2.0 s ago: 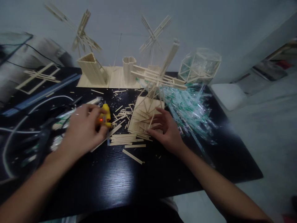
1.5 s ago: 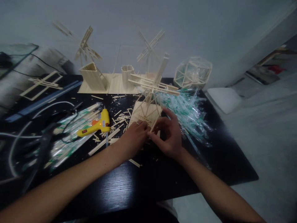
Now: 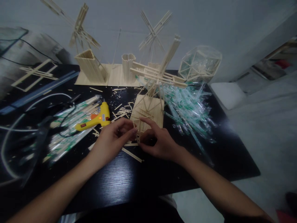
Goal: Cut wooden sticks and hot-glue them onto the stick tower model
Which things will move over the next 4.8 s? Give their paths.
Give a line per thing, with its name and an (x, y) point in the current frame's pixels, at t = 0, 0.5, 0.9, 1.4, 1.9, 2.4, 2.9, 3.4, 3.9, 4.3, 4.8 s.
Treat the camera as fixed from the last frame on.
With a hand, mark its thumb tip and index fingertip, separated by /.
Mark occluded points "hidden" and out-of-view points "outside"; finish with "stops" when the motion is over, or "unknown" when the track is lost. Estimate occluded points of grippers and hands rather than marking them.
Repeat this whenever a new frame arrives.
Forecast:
left hand: (140, 130)/(135, 130) (140, 130)/(135, 127) (140, 130)/(135, 128) (140, 130)/(136, 128) (138, 132)/(137, 124) (138, 132)/(137, 124) (139, 130)/(137, 126) (140, 131)/(138, 126) (142, 133)/(139, 127) (136, 125)/(135, 124) (131, 124)/(129, 128)
right hand: (141, 146)/(138, 119) (141, 146)/(137, 120) (141, 147)/(136, 121) (141, 147)/(136, 121) (140, 145)/(138, 118) (140, 144)/(137, 119) (140, 144)/(137, 118) (139, 147)/(137, 119) (138, 151)/(138, 121) (138, 155)/(134, 121) (141, 151)/(133, 125)

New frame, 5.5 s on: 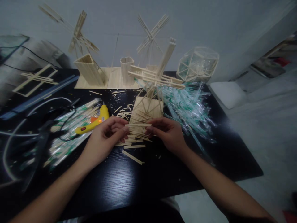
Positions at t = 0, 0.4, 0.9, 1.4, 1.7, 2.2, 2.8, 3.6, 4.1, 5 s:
left hand: (131, 128)/(128, 126) (131, 133)/(132, 128) (131, 134)/(132, 130) (133, 134)/(132, 128) (130, 134)/(130, 130) (131, 134)/(131, 130) (131, 135)/(131, 131) (130, 134)/(131, 131) (130, 134)/(130, 130) (128, 130)/(130, 129)
right hand: (147, 129)/(149, 125) (146, 129)/(149, 126) (147, 129)/(149, 127) (147, 127)/(150, 126) (148, 127)/(151, 126) (148, 127)/(151, 125) (148, 127)/(151, 125) (147, 127)/(150, 126) (148, 127)/(151, 126) (151, 122)/(149, 127)

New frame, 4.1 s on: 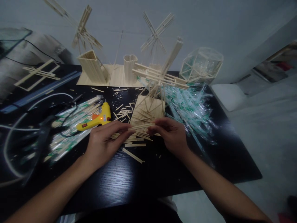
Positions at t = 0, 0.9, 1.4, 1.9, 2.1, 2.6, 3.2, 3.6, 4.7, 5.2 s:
short wooden sticks glued as a pair: (142, 126) (141, 123) (141, 125) (141, 124) (141, 125) (139, 124) (139, 124) (137, 121) (124, 134) (123, 135)
left hand: (132, 132)/(132, 128) (130, 128)/(132, 128) (130, 129)/(131, 128) (128, 130)/(131, 128) (128, 129)/(132, 127) (128, 127)/(131, 123) (129, 128)/(132, 124) (127, 126)/(129, 122) (116, 137)/(119, 134) (102, 123)/(105, 118)
right hand: (149, 126)/(152, 125) (153, 121)/(151, 126) (152, 121)/(152, 127) (154, 120)/(151, 125) (155, 118)/(150, 124) (158, 116)/(158, 125) (161, 114)/(162, 120) (159, 114)/(159, 123) (145, 131)/(146, 129) (145, 134)/(143, 133)

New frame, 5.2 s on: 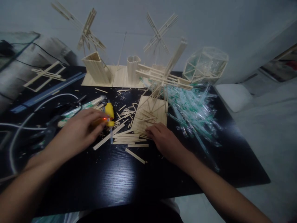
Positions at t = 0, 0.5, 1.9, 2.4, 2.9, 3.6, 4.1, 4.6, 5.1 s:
yellow hot glue gun: (105, 117) (104, 115) (115, 132) (115, 134) (113, 130) (111, 127) (103, 117) (106, 119) (103, 121)
short wooden sticks glued as a pair: hidden (146, 138) (147, 129) (146, 129) (144, 133) (143, 139) (150, 125) (159, 118) (158, 119)
left hand: (106, 123)/(109, 118) (103, 122)/(102, 112) (118, 137)/(119, 140) (119, 140)/(121, 140) (116, 137)/(117, 139) (113, 133)/(112, 140) (107, 122)/(105, 118) (102, 122)/(102, 114) (139, 120)/(141, 120)
right hand: (148, 134)/(146, 134) (149, 130)/(146, 130) (145, 146)/(146, 117) (145, 148)/(144, 119) (144, 152)/(142, 121) (144, 158)/(140, 124) (148, 143)/(150, 113) (153, 131)/(160, 108) (151, 133)/(162, 107)

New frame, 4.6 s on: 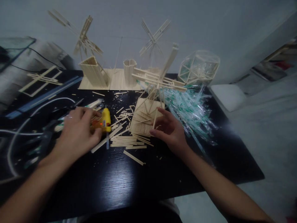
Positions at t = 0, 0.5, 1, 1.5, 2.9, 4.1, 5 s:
short wooden sticks glued as a pair: (155, 120) (154, 120) (144, 129) (142, 132) (139, 134) stops
left hand: (99, 125)/(99, 116) (136, 121)/(139, 122) (138, 132)/(133, 134) (140, 136)/(137, 140) stops
right hand: (149, 132)/(156, 109) (148, 134)/(158, 108) (142, 143)/(144, 117) (141, 145)/(141, 120) (142, 146)/(138, 122) (139, 149)/(138, 121) (140, 149)/(138, 122)

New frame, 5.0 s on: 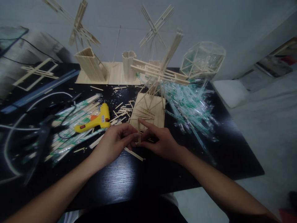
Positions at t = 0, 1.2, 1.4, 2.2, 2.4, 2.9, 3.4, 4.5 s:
short wooden sticks glued as a pair: (139, 131) (137, 126) (136, 125) (133, 129) (134, 127) (134, 125) (134, 126) (135, 128)
left hand: (140, 134)/(137, 138) (140, 129)/(136, 133) (140, 128)/(135, 130) (126, 118)/(124, 124) (125, 117)/(122, 125) (124, 117)/(122, 125) (123, 117)/(121, 125) (127, 118)/(122, 128)
right hand: (140, 145)/(138, 118) (139, 141)/(139, 131) (139, 141)/(140, 131) (140, 140)/(139, 133) (142, 135)/(141, 129) (143, 132)/(145, 130) (143, 132)/(146, 132) (145, 134)/(146, 134)

